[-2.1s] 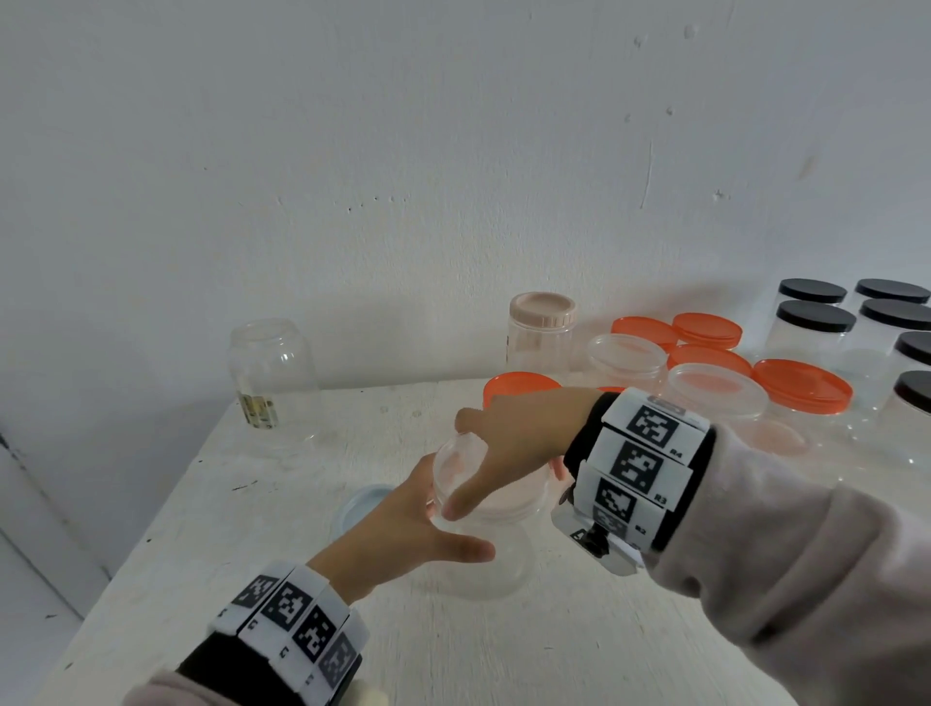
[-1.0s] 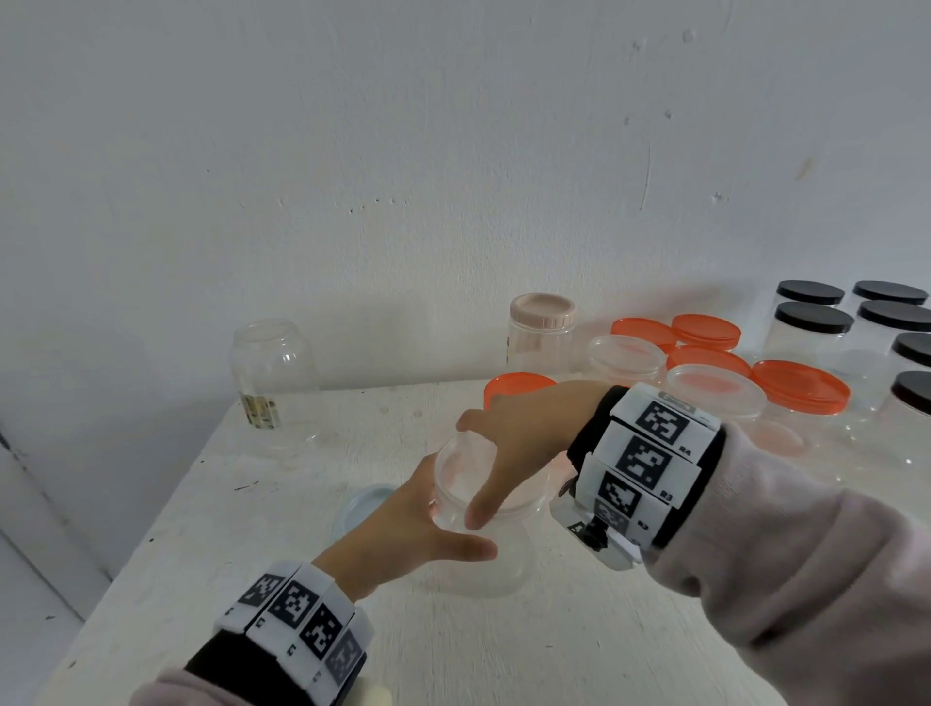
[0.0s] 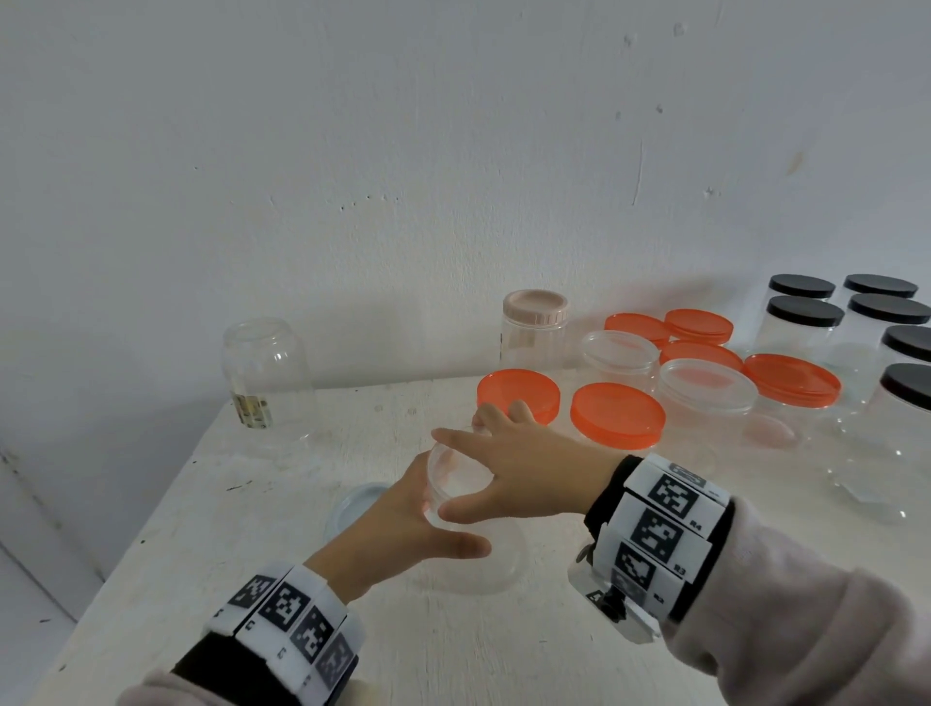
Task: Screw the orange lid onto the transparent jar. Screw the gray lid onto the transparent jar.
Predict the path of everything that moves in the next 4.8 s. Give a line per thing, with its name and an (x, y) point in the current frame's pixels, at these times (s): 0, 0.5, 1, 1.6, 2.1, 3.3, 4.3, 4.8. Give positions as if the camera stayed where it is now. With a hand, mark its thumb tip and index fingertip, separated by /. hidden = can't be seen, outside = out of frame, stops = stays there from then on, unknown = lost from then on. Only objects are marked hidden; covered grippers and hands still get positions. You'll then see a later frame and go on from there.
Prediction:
wide transparent jar: (474, 531) (535, 501) (552, 490) (559, 473) stops
translucent lid: (480, 475) (544, 445) (565, 436) stops
gray lid: (356, 509) (385, 512) (380, 512) (245, 476) (173, 474) (226, 400) (290, 377) (330, 384)
transparent jar with label: (269, 383) (269, 383) (269, 383) (259, 369) (255, 373) (357, 405) (377, 463) (401, 475)
left hand: (497, 543)/(466, 439) (416, 542)/(390, 468) (406, 536)/(382, 460) (294, 477)/(251, 430) (218, 454)/(176, 427) (257, 375)/(213, 347) (329, 358)/(280, 323) (375, 373)/(337, 334)
right hand: (436, 511)/(428, 425) (499, 477)/(500, 403) (520, 461)/(518, 395) (282, 371)/(295, 326) (236, 388)/(261, 341) (383, 397)/(398, 428) (402, 559)/(397, 473) (423, 546)/(408, 449)

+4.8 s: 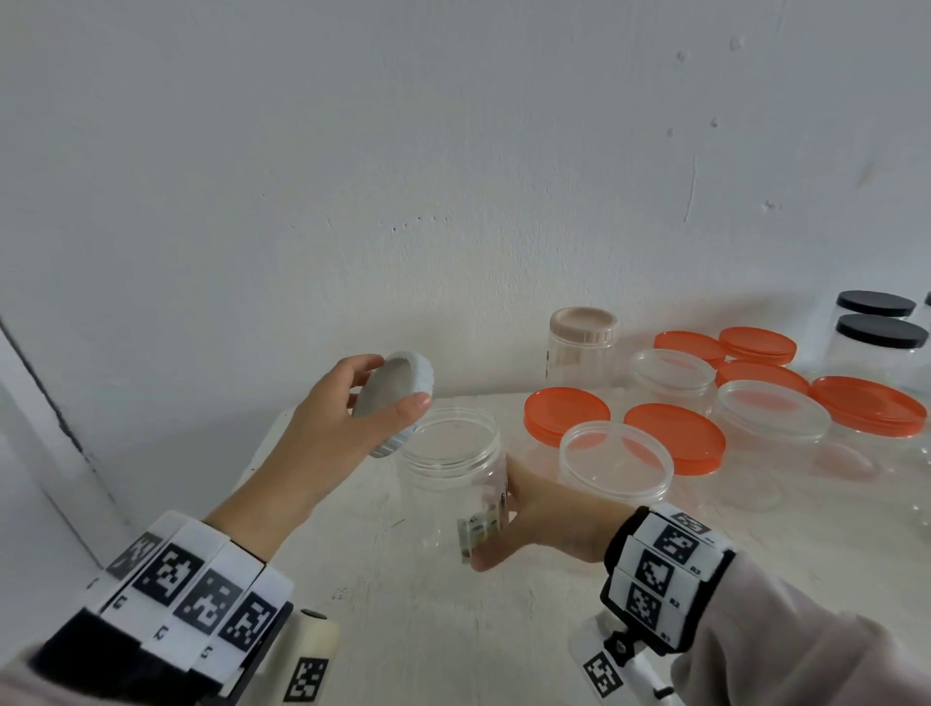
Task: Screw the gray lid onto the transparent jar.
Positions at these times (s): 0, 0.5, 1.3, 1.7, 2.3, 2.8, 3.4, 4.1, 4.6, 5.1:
gray lid: (393, 402) (452, 423) (465, 440) (454, 445) (451, 447) (449, 450) stops
transparent jar with label: (454, 492) (457, 512) (463, 527) (456, 519) (455, 525) stops
left hand: (434, 391)/(394, 352) (500, 442)/(461, 373) (508, 470)/(454, 371) (471, 531)/(413, 404) (473, 535)/(439, 444) (470, 534)/(444, 445) (472, 532)/(442, 445) (473, 532)/(442, 448) (474, 535)/(440, 452) (473, 534)/(440, 456)
right hand: (474, 565)/(458, 466) (448, 538)/(461, 440) (447, 538)/(464, 429) (449, 481)/(450, 366) (450, 487)/(389, 421) (479, 488)/(384, 448) (415, 485)/(406, 426) (409, 488)/(429, 416) (394, 487)/(420, 423) (396, 485)/(426, 423)

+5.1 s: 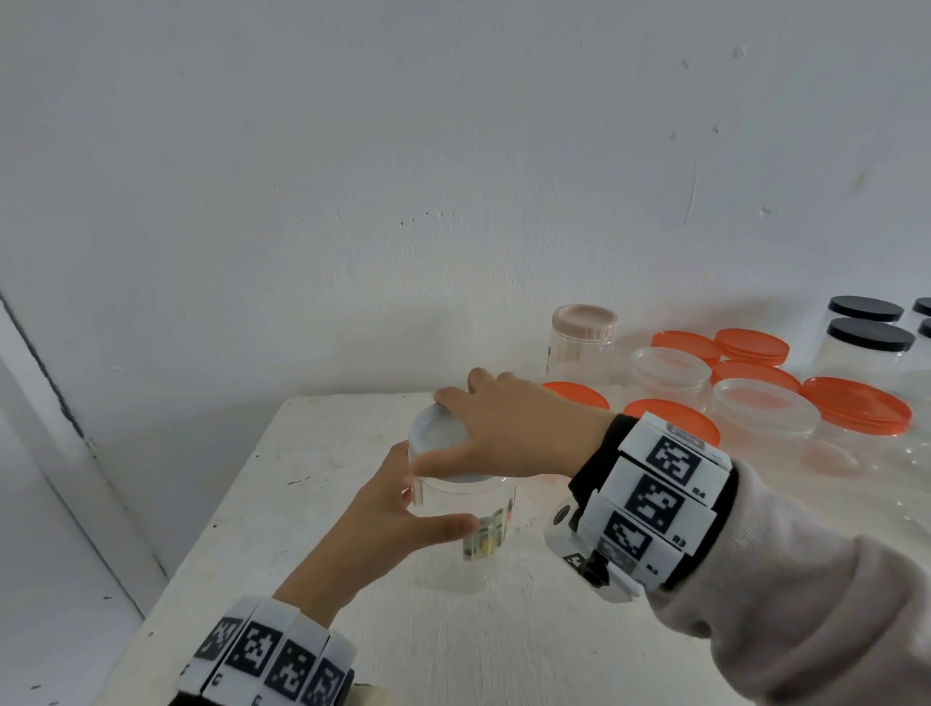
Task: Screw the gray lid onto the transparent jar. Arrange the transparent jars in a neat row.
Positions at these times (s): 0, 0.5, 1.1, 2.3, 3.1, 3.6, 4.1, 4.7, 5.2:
wide transparent jar: (603, 522) (603, 522) (603, 522) (603, 522) (603, 522) (603, 522) (603, 522) (603, 496) (634, 411)
translucent lid: (618, 451) (618, 451) (618, 451) (618, 451) (618, 451) (618, 451) (618, 451) (615, 456) (636, 364)
gray lid: (458, 441) (463, 442) (448, 378) (358, 317) stops
transparent jar with label: (463, 514) (462, 505) (443, 426) (363, 350) stops
jar with pink lid: (582, 345) (573, 338) (569, 335) (413, 330) (419, 340) stops
transparent jar with clear lid: (759, 435) (759, 435) (759, 435) (759, 435) (759, 435) (759, 435) (759, 435) (745, 437) (792, 372)
left hand: (481, 515)/(448, 442) (456, 519)/(449, 416) (435, 435)/(443, 375) (388, 349)/(329, 322) (384, 365)/(333, 333) (375, 343)/(319, 296) (543, 383)/(538, 345) (641, 513)/(647, 406) (682, 391)/(654, 323)
right hand: (408, 467)/(435, 410) (507, 345)/(518, 309) (564, 340)/(587, 301) (385, 311)/(447, 298) (399, 351)/(455, 328) (405, 308)/(458, 259) (587, 329)/(608, 288) (723, 416)/(746, 375) (781, 368)/(774, 299)

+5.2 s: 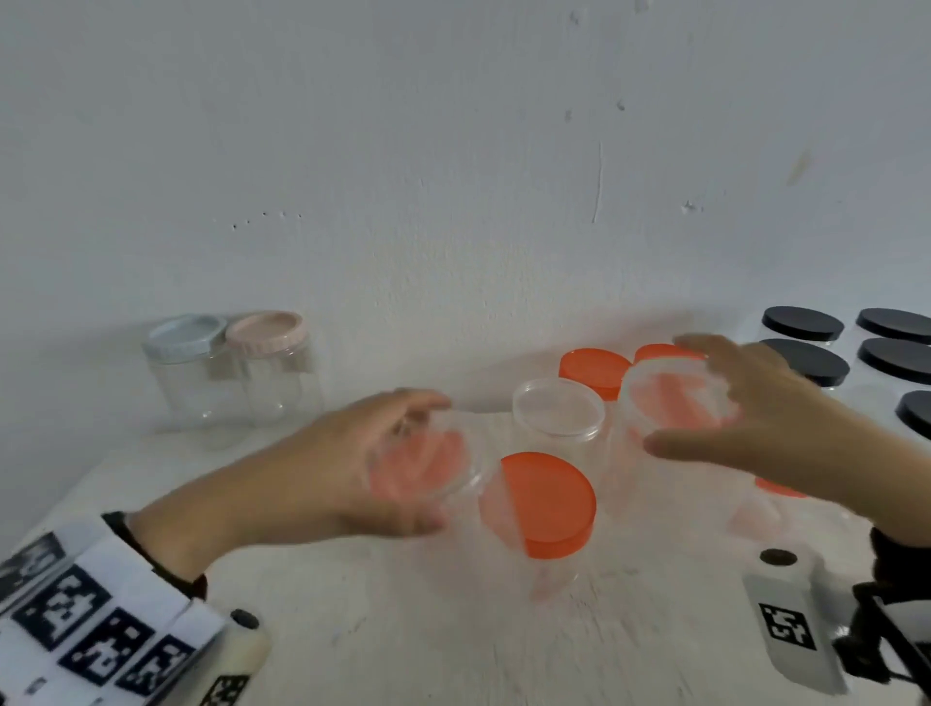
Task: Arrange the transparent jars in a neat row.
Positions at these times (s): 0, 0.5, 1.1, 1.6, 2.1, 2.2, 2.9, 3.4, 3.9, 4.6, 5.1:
wide transparent jar: (436, 517) (367, 358) (373, 396) (364, 399) (359, 400) (359, 399) (355, 386) stops
translucent lid: (425, 459) (360, 313) (374, 362) (362, 362) (359, 360) stops
transparent jar with clear lid: (669, 444) (479, 311) (445, 373) (433, 375) stops
transparent jar with clear lid: (557, 425) (557, 425) (557, 425) (557, 425) (557, 425) (557, 425) (557, 425) (550, 420) (462, 285) (376, 307) (385, 303)
jar with orange lid: (419, 473) (419, 473) (419, 473) (419, 473) (419, 473) (419, 473) (418, 492) (426, 492) (426, 489) stops
left hand: (448, 527)/(463, 391) (389, 348)/(356, 281) (397, 383)/(365, 336) (384, 383)/(361, 335) (383, 381)/(356, 348) (385, 380)/(361, 346) (446, 494)/(463, 410) (449, 516)/(433, 423) (450, 512)/(423, 418) stops
right hand: (640, 453)/(656, 339) (441, 296)/(483, 231) (410, 376)/(444, 324) (401, 384)/(432, 329) (393, 376)/(423, 352) (393, 372)/(420, 347) (555, 397)/(568, 352) (525, 436)/(552, 369) (432, 273)/(471, 228) (360, 297)/(393, 263) (497, 442)/(482, 359)

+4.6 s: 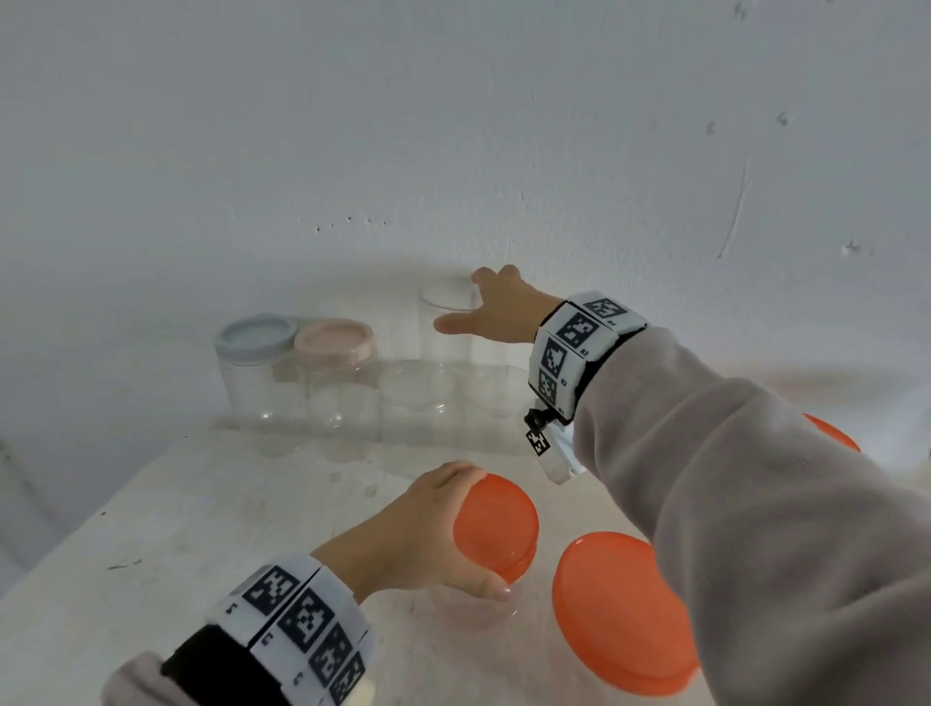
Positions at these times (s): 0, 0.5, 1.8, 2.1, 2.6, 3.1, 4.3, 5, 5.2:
jar with orange lid: (487, 550) (479, 547) (689, 404) (712, 393) (711, 395) (690, 395) (594, 381) (589, 377) (588, 377)
jar with orange lid: (626, 630) (626, 630) (814, 464) (806, 474) (811, 486) (805, 482) (689, 403) (676, 386) (676, 386)
jar with orange lid: (702, 431) (702, 431) (702, 431) (702, 431) (700, 460) (679, 460) (586, 447) (582, 441) (580, 441)
jar with orange lid: (788, 547) (788, 547) (788, 547) (788, 547) (788, 547) (787, 546) (673, 465) (660, 445) (662, 445)
left hand: (514, 593)/(488, 462) (512, 599)/(487, 463) (731, 438)/(690, 337) (770, 405)/(712, 326) (718, 480)/(651, 374) (713, 480)/(650, 414) (603, 449)/(551, 417) (597, 446)/(549, 406) (598, 451)/(553, 407)
right hand: (439, 321)/(477, 284) (597, 540)/(578, 419) (791, 443)/(898, 389) (784, 450)/(918, 396) (788, 505)/outside (763, 542)/(928, 462) (660, 470)/(723, 442) (649, 449)/(706, 431) (657, 452)/(718, 432)

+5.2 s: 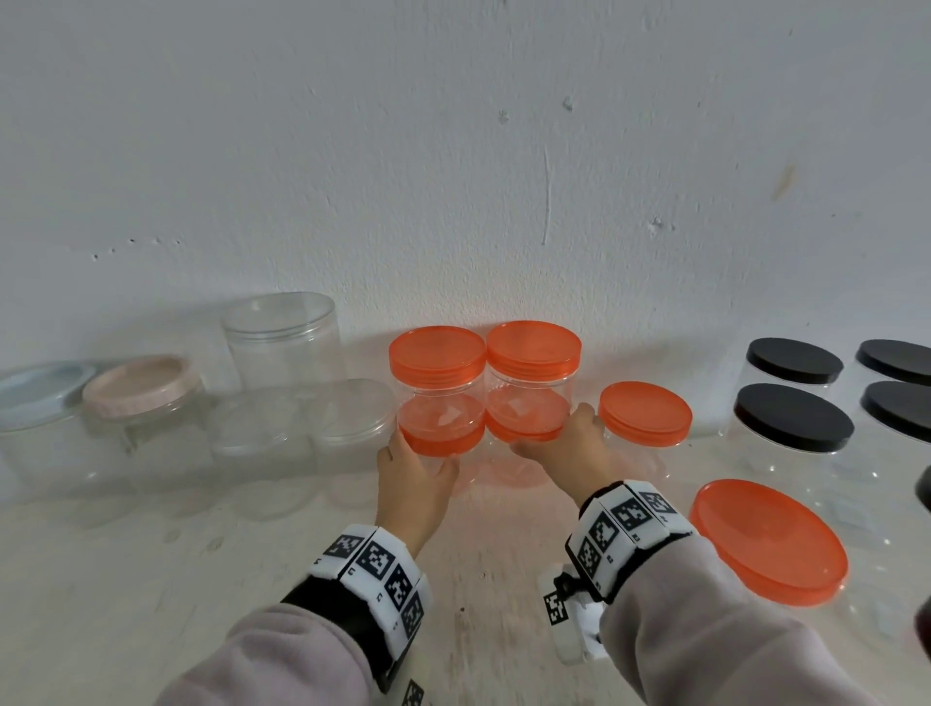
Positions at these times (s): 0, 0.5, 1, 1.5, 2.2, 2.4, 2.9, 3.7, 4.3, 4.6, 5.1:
jar with orange lid: (642, 434) (642, 434) (642, 434) (642, 434) (642, 434) (642, 434) (642, 434) (664, 426) (762, 441) stops
jar with orange lid: (764, 558) (764, 558) (764, 558) (755, 550) (684, 367) (666, 361) (655, 367) (635, 364) (673, 370) (641, 362) (656, 369)
tall jar with black lid: outside outside outside outside (929, 602) (905, 586) (879, 576) (867, 569) (868, 575) stops
left hand: (453, 455)/(409, 416) (500, 470)/(470, 423) (757, 560)/(708, 476) (795, 603)/(727, 465) (745, 387)/(648, 304) (716, 373)/(641, 310) (696, 418)/(585, 343) (676, 430)/(573, 377) (706, 381)/(635, 311) (689, 356)/(619, 307) (700, 370)/(627, 289)
right hand: (513, 445)/(571, 414) (642, 465)/(687, 387) outside outside (923, 625)/(846, 483) outside/(850, 523) (890, 571)/(849, 515) (871, 567)/(838, 511) (875, 567)/(843, 506) stops

